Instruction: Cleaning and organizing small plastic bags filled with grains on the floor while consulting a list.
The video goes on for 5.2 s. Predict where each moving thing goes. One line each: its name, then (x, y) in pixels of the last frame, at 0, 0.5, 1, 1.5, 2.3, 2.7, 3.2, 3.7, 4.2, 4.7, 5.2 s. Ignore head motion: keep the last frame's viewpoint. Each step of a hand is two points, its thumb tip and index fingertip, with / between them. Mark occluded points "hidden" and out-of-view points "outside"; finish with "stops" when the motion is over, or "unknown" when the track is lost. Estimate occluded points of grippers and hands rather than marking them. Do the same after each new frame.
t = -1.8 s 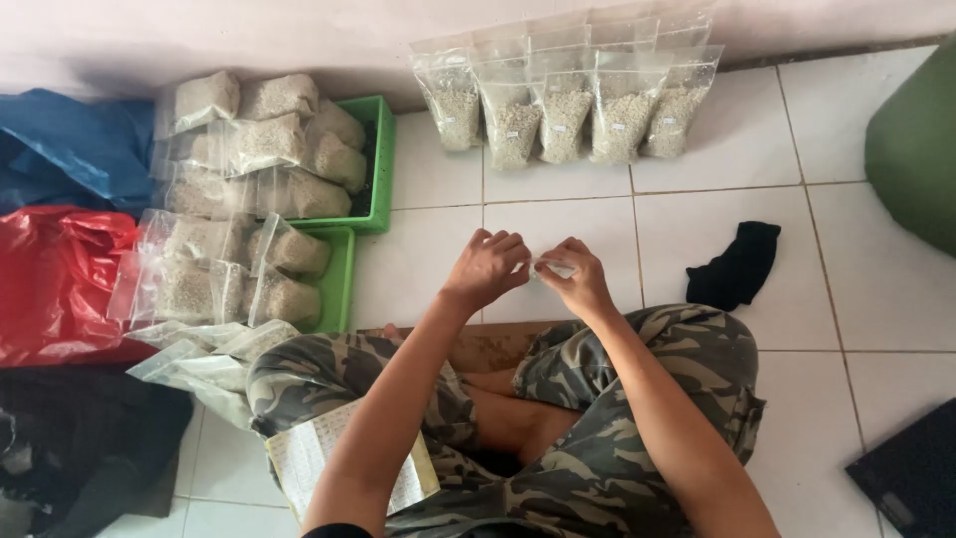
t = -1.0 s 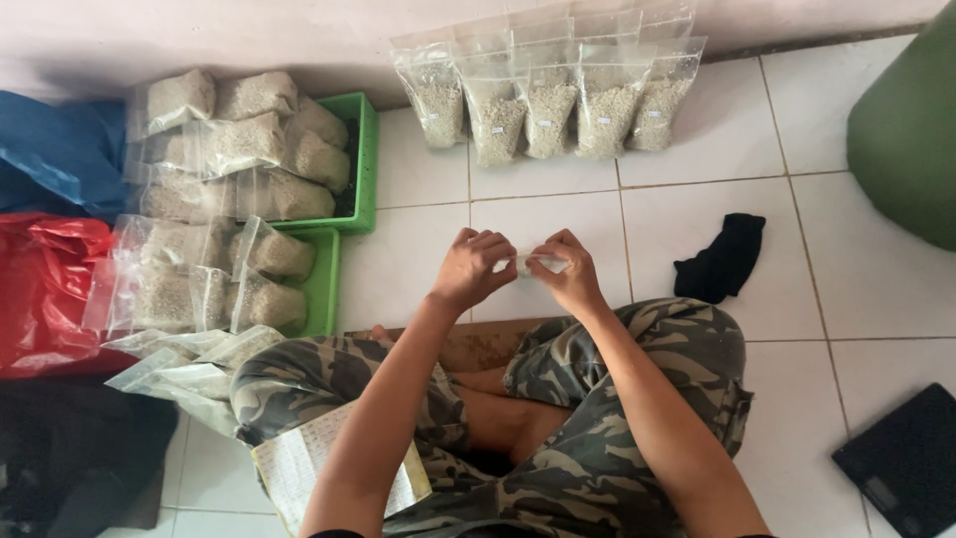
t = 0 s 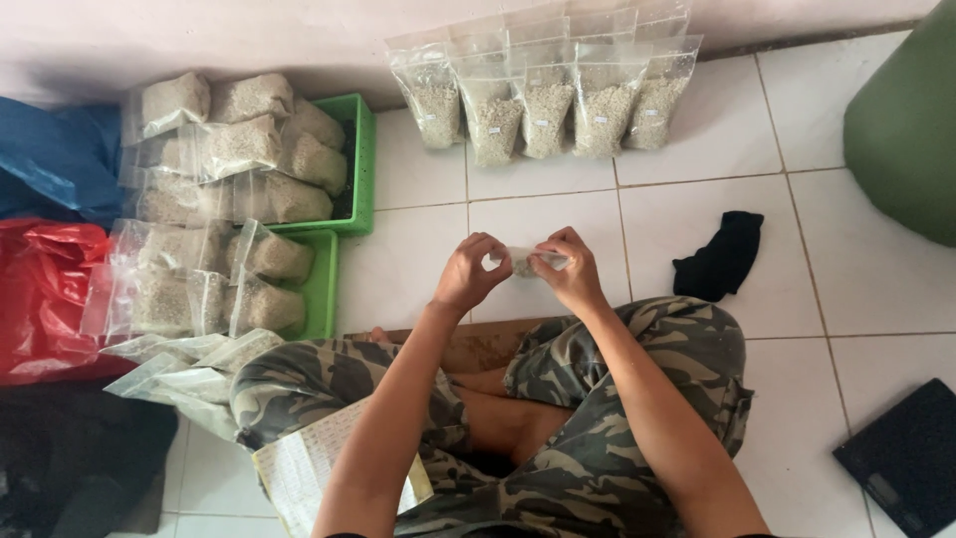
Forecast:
small clear zip bag of grains: (523, 263) (526, 263) (528, 263) (525, 256) (518, 268) (520, 253) (513, 253) (482, 256) stops
yellow-backed sheet of white labels: (306, 472) (306, 472) (306, 472) (306, 472) (306, 472) (306, 472) (306, 472) (306, 472) (306, 472) (342, 363) (318, 328)
left hand: (507, 258)/(502, 260) (509, 259)/(500, 258) (504, 259)/(501, 257) (494, 244)/(492, 241) (489, 239)/(489, 232) (507, 253)/(492, 221) (497, 250)/(484, 234) (332, 325)/(334, 305) (325, 362)/(315, 350) (341, 388)/(325, 373) (425, 406)/(417, 369)
right hand: (531, 262)/(537, 256) (534, 259)/(540, 254) (534, 258)/(540, 253) (551, 243)/(558, 236) (552, 243)/(557, 233) (544, 263)/(554, 229) (530, 270)/(544, 246) (541, 267)/(539, 261) (406, 410)/(421, 403) (470, 327)/(469, 317) (467, 327)/(485, 275)

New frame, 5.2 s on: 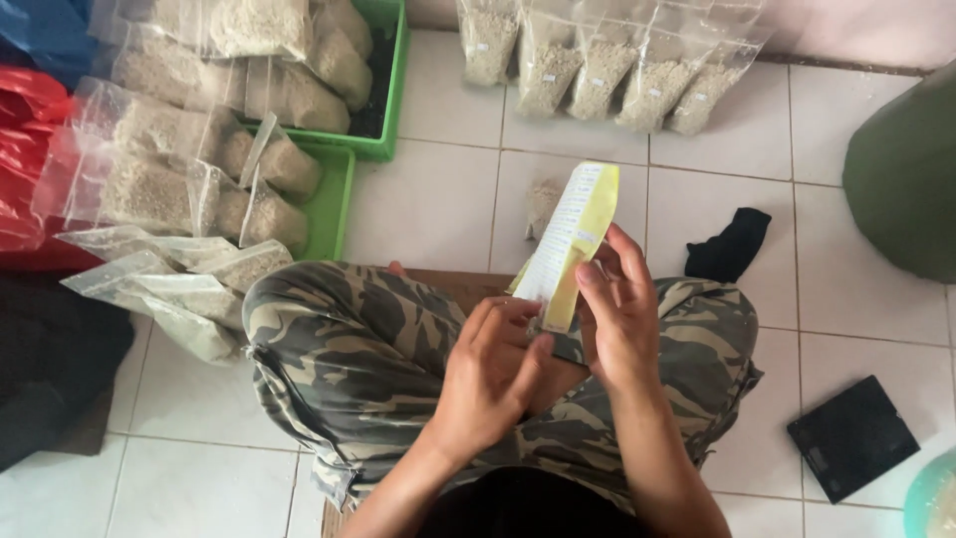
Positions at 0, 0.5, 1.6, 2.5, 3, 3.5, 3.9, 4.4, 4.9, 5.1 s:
yellow-backed sheet of white labels: (568, 247) (575, 250) (592, 272) (568, 274) (534, 274) (532, 282) (530, 280) (529, 281) (527, 300) (456, 335)
left hand: (548, 348)/(539, 309) (555, 343)/(545, 319) (554, 352)/(544, 342) (545, 348)/(544, 333) (540, 350)/(544, 326) (541, 344)/(540, 341) (538, 343)/(545, 342) (533, 346)/(543, 345) (481, 319)/(488, 315) (371, 345)/(377, 329)
right hand: (584, 274)/(597, 224) (568, 327)/(594, 263) (575, 351)/(611, 313) (559, 344)/(581, 331) (554, 337)/(557, 323) (568, 335)/(553, 330) (568, 337)/(557, 332) (566, 339)/(556, 339) (559, 339)/(553, 339) (572, 338)/(562, 340)

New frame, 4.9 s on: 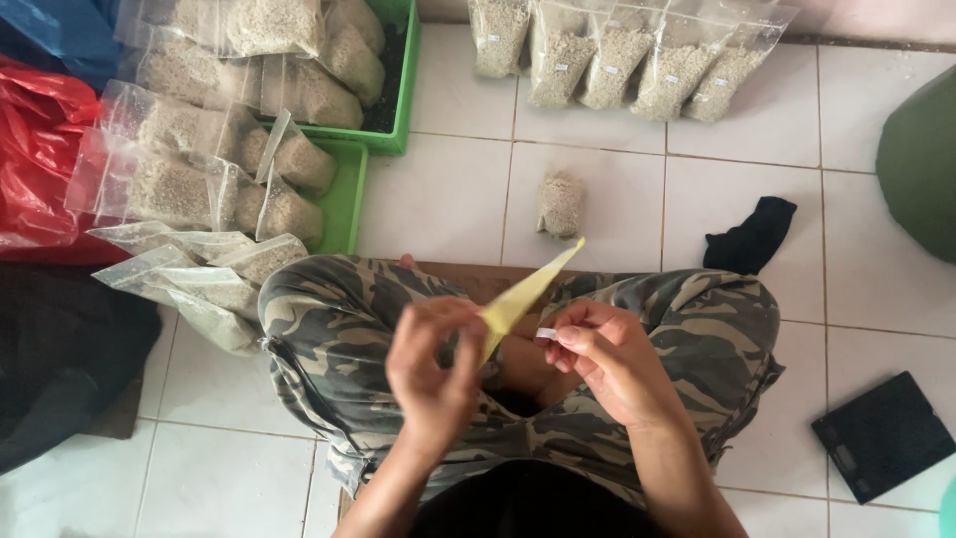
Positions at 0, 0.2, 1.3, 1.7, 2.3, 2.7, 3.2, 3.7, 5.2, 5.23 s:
yellow-backed sheet of white labels: (523, 296) (457, 330) (336, 374) stops
small white sticker label: (545, 333) (554, 330) (595, 289) (603, 306) (602, 319) (605, 310) (590, 305) (585, 231) (565, 204) (565, 204)
left hand: (478, 316)/(484, 312) (374, 341)/(379, 325) (463, 399)/(452, 382) (608, 340)/(616, 310) (620, 340)/(612, 323) (597, 328)/(601, 321) (592, 311)/(590, 313) (549, 277)/(546, 279) (545, 294)/(545, 290) (546, 294)/(546, 291)
right hand: (561, 334)/(555, 334) (573, 333)/(564, 335) (606, 296)/(597, 296) (610, 321)/(609, 312) (631, 348)/(619, 321) (626, 325)/(622, 312) (604, 309)/(597, 313) (593, 229)/(595, 232) (565, 200)/(577, 208) (564, 200)/(577, 208)

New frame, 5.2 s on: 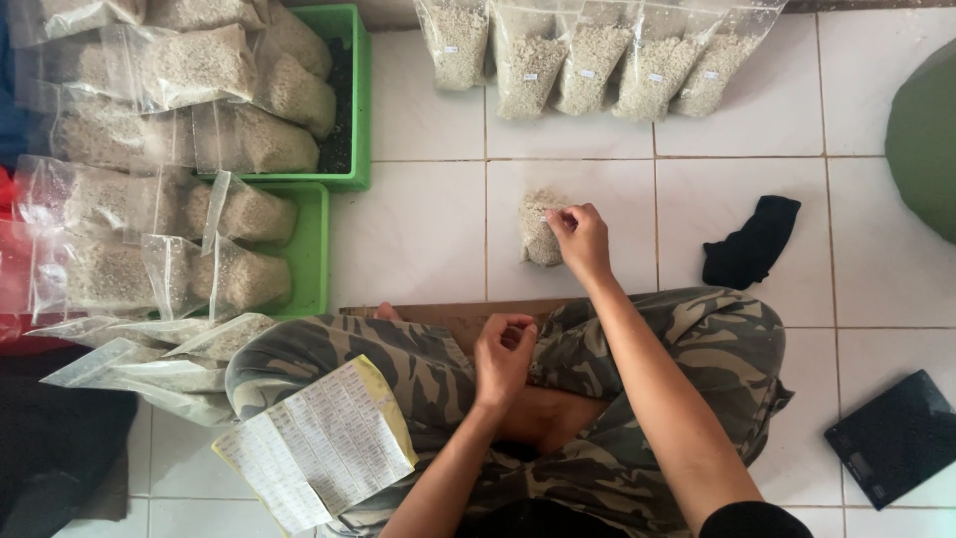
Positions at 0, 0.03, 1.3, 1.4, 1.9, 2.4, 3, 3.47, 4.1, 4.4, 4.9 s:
small clear zip bag of grains: (541, 226) (541, 226) (541, 226) (541, 226) (541, 223) (561, 263) (511, 288) (472, 197) (455, 78) (468, 84) (473, 76)
small white sticker label: (545, 217) (545, 217) (546, 218) (547, 220) (530, 223) (555, 286) (513, 305) (498, 225) (483, 140) (477, 107) (479, 102)
left hand: (532, 329)/(531, 324) (532, 330)/(532, 325) (531, 329)/(531, 324) (530, 327)/(531, 322) (523, 324)/(524, 320) (526, 324)/(504, 298) (496, 333)/(481, 292) (473, 311)/(471, 284) (486, 315)/(504, 296) (489, 317)/(505, 297) (497, 319)/(513, 298)
right hand: (544, 216)/(558, 222) (544, 216)/(559, 222) (548, 210)/(566, 215) (567, 196)/(582, 196) (574, 186)/(576, 182) (614, 222)/(615, 218) (551, 242)/(548, 228) (517, 164)/(511, 153) (484, 50)/(482, 47) (501, 48)/(507, 44) (472, 139)/(475, 131)

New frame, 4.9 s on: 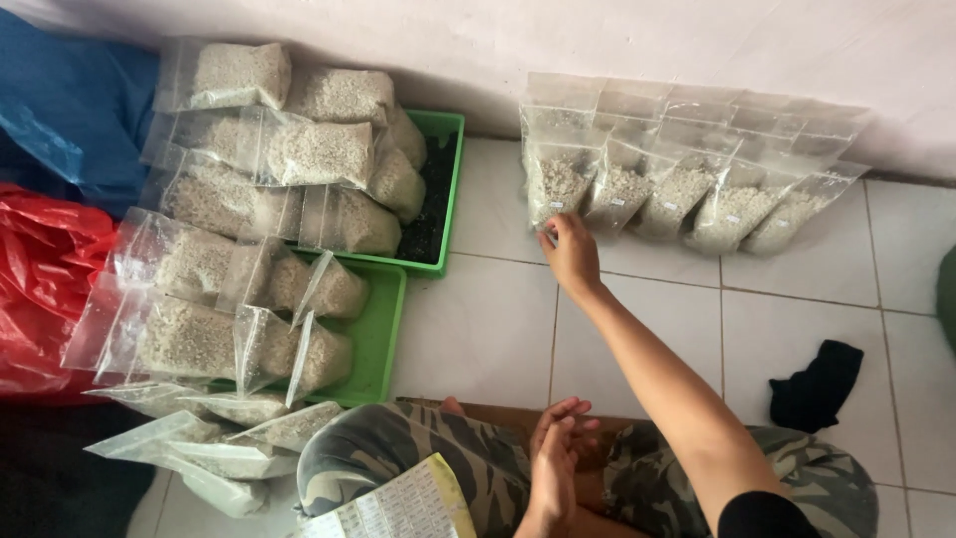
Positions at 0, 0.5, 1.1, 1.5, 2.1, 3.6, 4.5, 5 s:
left hand: (564, 423)/(578, 401) (567, 420)/(580, 402) (563, 420)/(576, 403) (564, 420)/(577, 404) (569, 419)/(579, 402) (567, 424)/(577, 405) (612, 439)/(585, 389) (624, 428)/(633, 403)
right hand: (544, 236)/(549, 230) (545, 226)/(553, 229) (511, 181)/(517, 135) (516, 173)/(527, 126) (534, 230)/(578, 200) (580, 219)/(631, 193) (670, 391)/(684, 362) (820, 360)/(784, 310)

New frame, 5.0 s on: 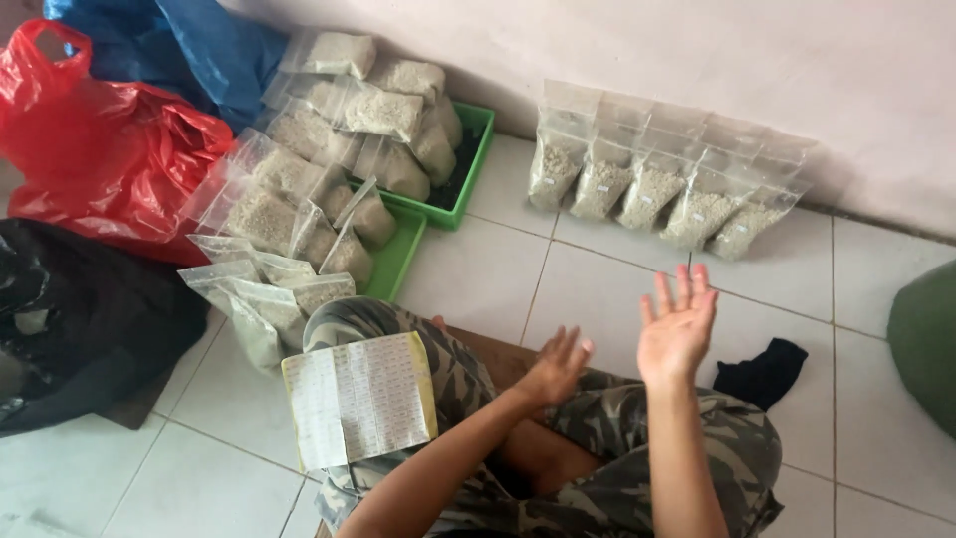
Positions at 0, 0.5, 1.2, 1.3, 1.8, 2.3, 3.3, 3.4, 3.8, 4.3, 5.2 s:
clear zip bag of grains: (381, 112) (381, 112) (381, 112) (381, 112) (381, 112) (381, 112) (381, 112) (381, 112) (381, 112) (371, 138) (573, 259)
left hand: (583, 368)/(590, 341) (564, 298)/(572, 270) (544, 254)/(556, 257) (538, 255)/(574, 241) (539, 243)/(559, 241) (634, 356)/(651, 302) (396, 310)/(387, 307) (396, 313)/(390, 317) (404, 312)/(393, 320) (411, 309)/(393, 317) (532, 200)/(554, 217)
right hand: (720, 290)/(703, 263) (591, 323)/(595, 314) (595, 251)/(572, 231) (597, 253)/(564, 238) (637, 270)/(633, 243) (618, 303)/(602, 258) (577, 321)/(573, 312) (530, 297)/(530, 294) (414, 169)/(416, 126) (391, 172)/(397, 130) (627, 284)/(628, 279)

